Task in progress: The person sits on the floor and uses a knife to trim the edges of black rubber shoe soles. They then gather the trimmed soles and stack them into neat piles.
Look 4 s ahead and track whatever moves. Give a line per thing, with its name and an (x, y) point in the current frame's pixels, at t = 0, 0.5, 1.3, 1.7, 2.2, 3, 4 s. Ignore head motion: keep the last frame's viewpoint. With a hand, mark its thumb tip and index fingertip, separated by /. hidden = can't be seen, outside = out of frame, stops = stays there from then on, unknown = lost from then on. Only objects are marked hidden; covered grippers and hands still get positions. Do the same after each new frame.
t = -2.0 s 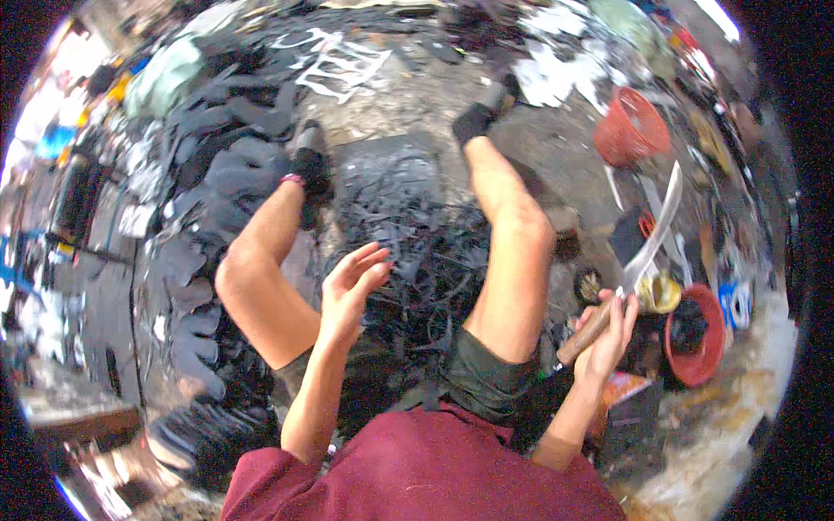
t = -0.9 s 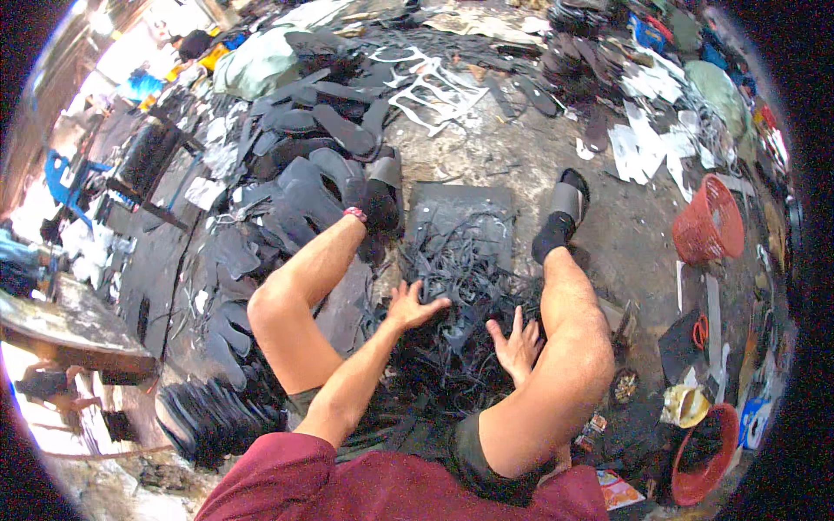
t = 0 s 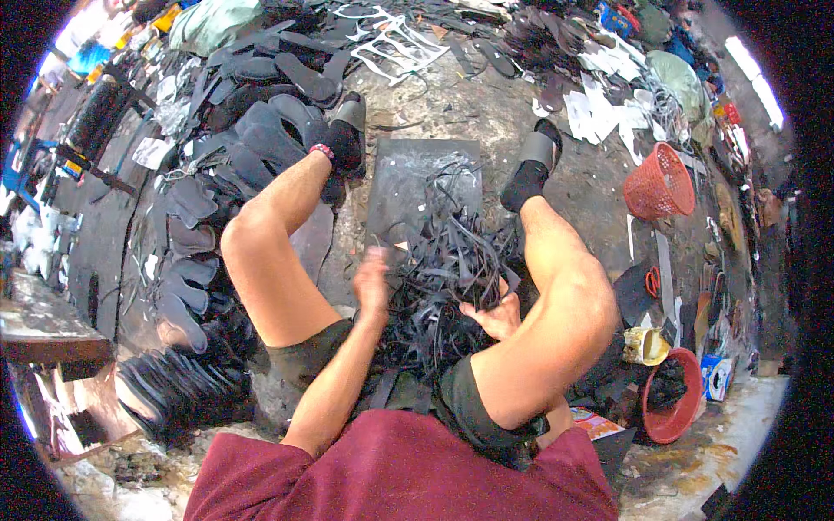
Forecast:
bunch of black rubber trimmings: (450, 280) (465, 296) (593, 291) (596, 291) (657, 299) (563, 146) (145, 10)
left hand: (373, 256)/(375, 259) (414, 239)/(407, 215) (434, 296)/(445, 274) (468, 326)/(471, 317) (414, 313)/(419, 305) (256, 262)/(243, 212) unknown
right hand: (458, 306)/(474, 277) (484, 354)/(489, 321) (425, 236)/(441, 201) (601, 314)/(625, 312) (679, 331)/(685, 326) (629, 157)/(617, 157) unknown

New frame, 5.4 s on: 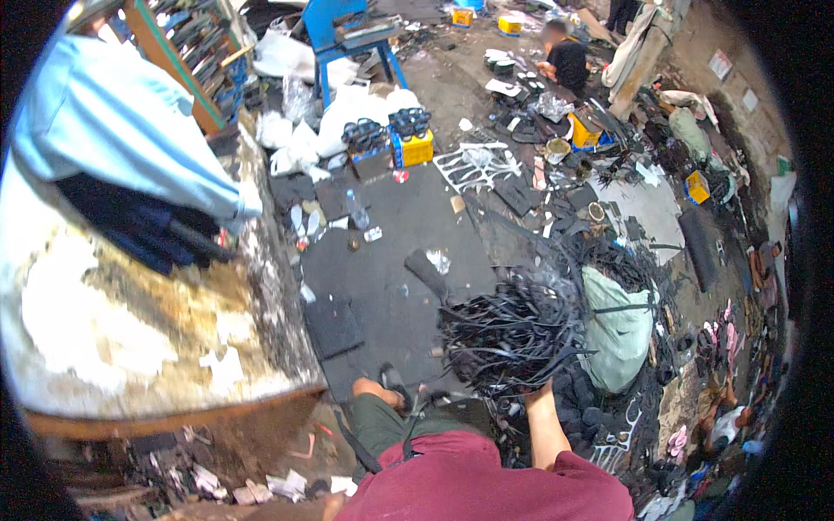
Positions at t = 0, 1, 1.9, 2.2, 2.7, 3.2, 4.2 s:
bunch of black rubber trimmings: (511, 336) (543, 231) (526, 112) (521, 91) hidden hidden hidden
left hand: (344, 486)/(338, 481) (403, 160)/(402, 158) (395, 91)/(390, 94) (404, 107)/(400, 113) (452, 114)/(448, 122) (480, 117)/(477, 125) (516, 157)/(518, 163)
right hand: (551, 353)/(534, 344) (564, 240)/(548, 237) (557, 140)/(551, 151) (522, 80)/(520, 92) outside (471, 79)/(470, 82) (425, 121)/(426, 122)

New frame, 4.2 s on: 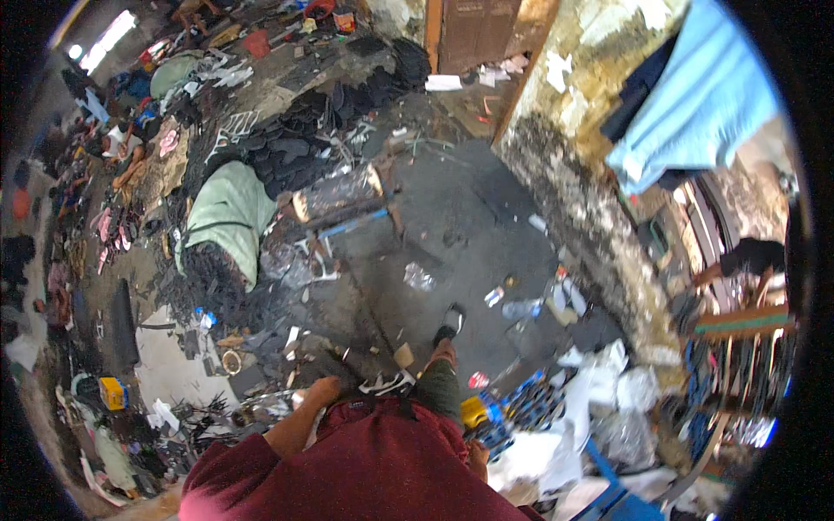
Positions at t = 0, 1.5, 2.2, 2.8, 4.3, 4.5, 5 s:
white cut-out sheet frame: (235, 130) (235, 130) (235, 130) (235, 130) (235, 130) (201, 151) (201, 137)
left hand: (334, 395)/(331, 391) (406, 151)/(403, 159) (326, 64)/(320, 72) (333, 54)/(333, 62) (263, 120)/(260, 124) (265, 125)/(261, 131) (255, 110)/(243, 111)
right hand: (467, 439)/(465, 438) (493, 67)/(492, 69) (420, 37)/(420, 41) outside (247, 116)/(249, 121) (202, 151)/(201, 155) (252, 104)/(240, 114)

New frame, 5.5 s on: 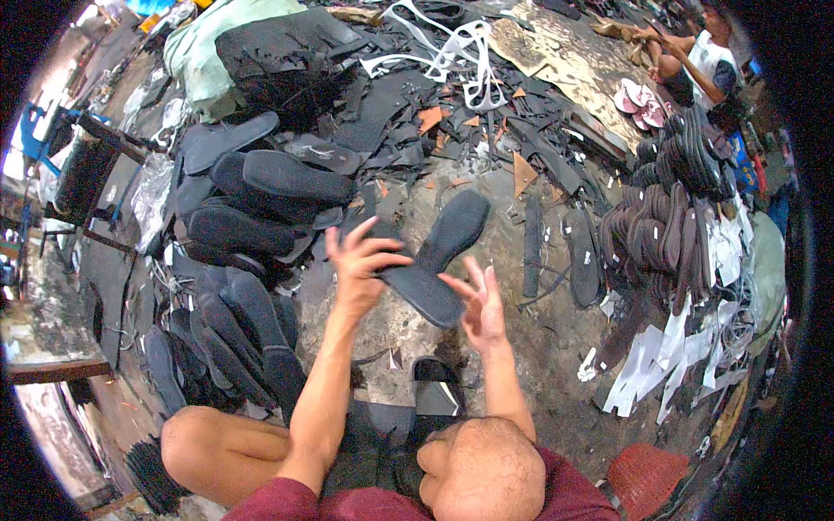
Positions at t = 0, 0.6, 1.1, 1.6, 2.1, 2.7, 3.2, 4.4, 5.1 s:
black rubber sole: (417, 289) (444, 226) (444, 228) hidden hidden hidden hidden hidden hidden
black rubber sole: (241, 231) (241, 231) (409, 255) hidden hidden hidden hidden hidden hidden
black rubber sole: (297, 177) (297, 177) (300, 174) (449, 237) (427, 237) (427, 237) (435, 231) hidden hidden
black rubber sole: hidden hidden hidden (257, 187) (258, 180) (469, 250) (470, 243) hidden hidden
black rubber sole: hidden hidden (233, 231) (233, 231) (233, 231) (240, 239) (502, 254) (483, 240) (483, 240)
black rubber sole: hidden hidden hidden hidden hidden hidden hidden (310, 197) (300, 223)
left hand: (386, 272)/(407, 260) (413, 243)/(404, 237) (302, 172)/(281, 191) (407, 229)/(394, 219) (291, 178)/(241, 203) (273, 253)/(291, 220) (425, 262)/(407, 236) (310, 230)/(303, 215) (381, 232)/(348, 201)
right hand: (466, 280)/(473, 260) (426, 267)/(461, 240) (391, 311)/(415, 277) (437, 259)/(469, 240) (434, 270)/(460, 248) (477, 259)/(506, 244) (473, 284)/(517, 265) (451, 273)/(484, 238) (455, 214)/(481, 192)

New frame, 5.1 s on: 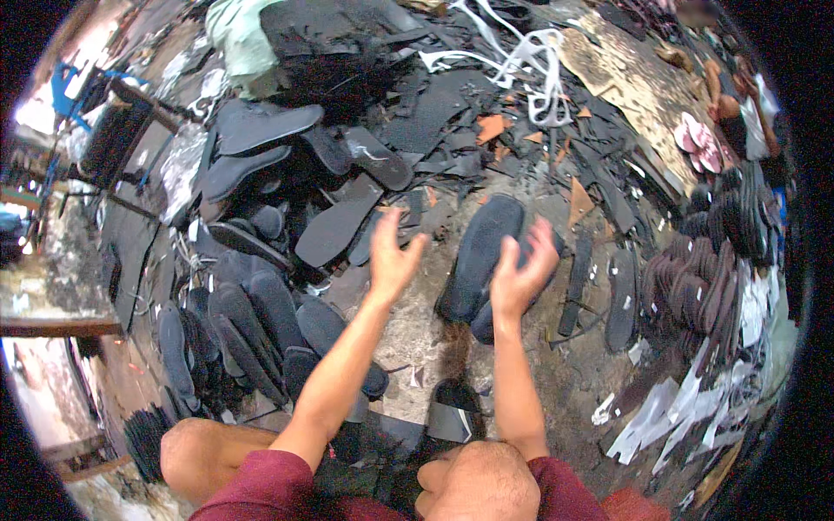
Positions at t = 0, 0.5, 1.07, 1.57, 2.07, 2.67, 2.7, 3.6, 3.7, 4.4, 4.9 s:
black rubber sole: (339, 220) (359, 233) (528, 301) (532, 288) (572, 296) (584, 296) (580, 294) (473, 233) (473, 233) (473, 233) hidden
black rubber sole with pale smudge: (378, 158) (390, 150) (526, 270) (499, 259) (512, 268) (506, 259) (501, 257) (487, 211) (487, 211) (487, 211) hidden
black rubber sole: (268, 128) (268, 128) (268, 128) (268, 128) (268, 128) (268, 128) (268, 128) (268, 128) (261, 122) (335, 200) (532, 227)
black rubber sole: hidden hidden (256, 245) (256, 245) (256, 245) (256, 245) (256, 245) (235, 234) (228, 223) (260, 238) (432, 230)
left hand: (424, 242)/(394, 204) (337, 258)/(341, 232) (510, 275)/(513, 242) (491, 257)/(455, 225) (489, 282)/(477, 228) (475, 277)/(452, 232) (476, 274)/(452, 231) (262, 196)/(257, 205) (245, 207)/(233, 219) (294, 236)/(257, 241) (452, 268)/(426, 243)
right hand: (509, 240)/(540, 221) (408, 175)/(413, 156) (541, 307)/(573, 285) (525, 291)/(546, 289) (535, 314)/(580, 302) (541, 311)/(588, 302) (539, 310)/(587, 299) (309, 143)/(297, 98) (292, 143)/(281, 98) (348, 260)/(378, 209) (503, 269)/(559, 252)

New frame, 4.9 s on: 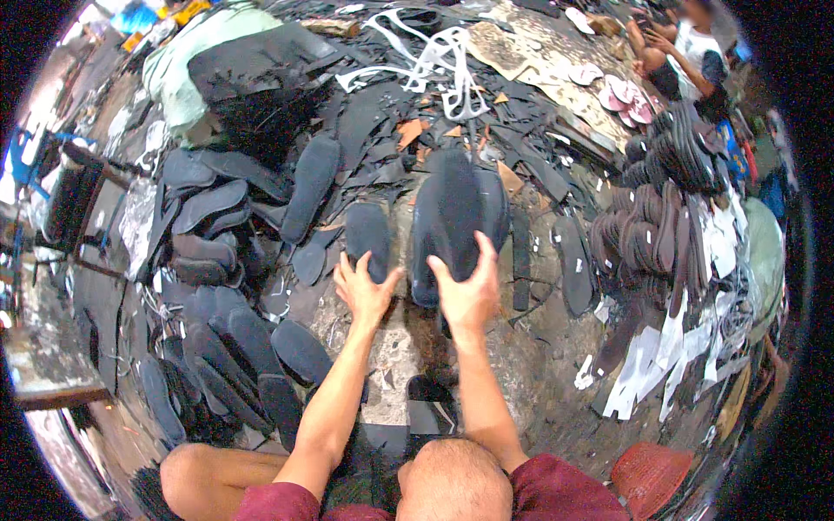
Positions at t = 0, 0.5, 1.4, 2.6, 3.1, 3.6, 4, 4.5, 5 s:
black rubber sole: (452, 215) (483, 224) hidden hidden hidden hidden hidden hidden hidden
black rubber sole: (367, 241) (369, 261) (369, 261) (369, 261) hidden hidden hidden hidden hidden
black rubber sole: (309, 189) (309, 189) (309, 189) (318, 169) (433, 226) (384, 227) (384, 227) (384, 227) hidden
black rubber sole: hidden (420, 222) (488, 233) (485, 246) (494, 246) (469, 234) (469, 234) (469, 234) hidden
black rubber sole: (208, 206) (208, 206) (208, 206) (208, 206) (208, 206) (208, 206) (256, 231) (342, 266) (484, 243)
left hand: (395, 273)/(367, 254) (441, 263)/(417, 233) (448, 245)/(397, 214) (324, 211)/(295, 180) (445, 249)/(405, 230) (226, 204)/(250, 230) (284, 247)/(273, 245) (326, 306)/(338, 296) (414, 258)/(388, 240)
right hand: (436, 260)/(486, 233) (461, 270)/(497, 240) (504, 245)/(520, 221) (506, 253)/(544, 236) (500, 243)/(535, 224) (404, 205)/(412, 181) (287, 199)/(282, 160) (341, 301)/(366, 252) (527, 353)/(564, 330)

